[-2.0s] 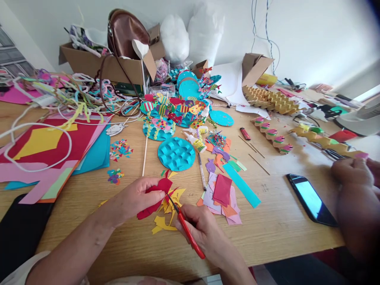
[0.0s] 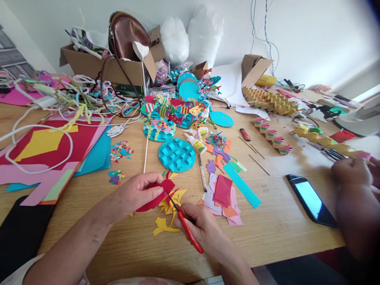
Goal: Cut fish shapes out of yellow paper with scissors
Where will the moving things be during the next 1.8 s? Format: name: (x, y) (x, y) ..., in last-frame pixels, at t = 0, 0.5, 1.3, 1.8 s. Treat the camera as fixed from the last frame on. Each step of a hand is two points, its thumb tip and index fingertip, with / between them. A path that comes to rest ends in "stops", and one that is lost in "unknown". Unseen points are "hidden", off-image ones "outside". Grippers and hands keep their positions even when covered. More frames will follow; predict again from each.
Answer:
red paper fish: (156, 196) (165, 200) (169, 201) (174, 204)
left hand: (167, 189)/(164, 197) (172, 189)/(174, 194) (172, 187)/(173, 193) (174, 191)/(176, 195)
right hand: (172, 218)/(188, 229) (173, 211)/(173, 229) (174, 208)/(169, 226) (177, 210)/(158, 216)

